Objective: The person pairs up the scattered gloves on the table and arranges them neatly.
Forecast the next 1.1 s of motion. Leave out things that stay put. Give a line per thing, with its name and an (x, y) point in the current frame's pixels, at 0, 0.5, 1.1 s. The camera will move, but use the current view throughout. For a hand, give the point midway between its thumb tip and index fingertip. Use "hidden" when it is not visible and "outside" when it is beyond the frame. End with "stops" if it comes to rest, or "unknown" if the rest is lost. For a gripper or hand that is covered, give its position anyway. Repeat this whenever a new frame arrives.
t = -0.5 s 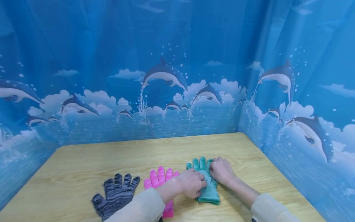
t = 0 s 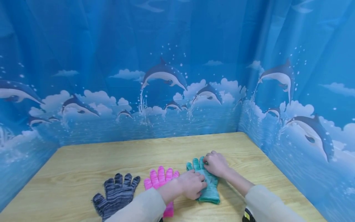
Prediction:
left hand: (202, 192) (202, 192) (193, 180)
right hand: (204, 165) (204, 168) (203, 177)

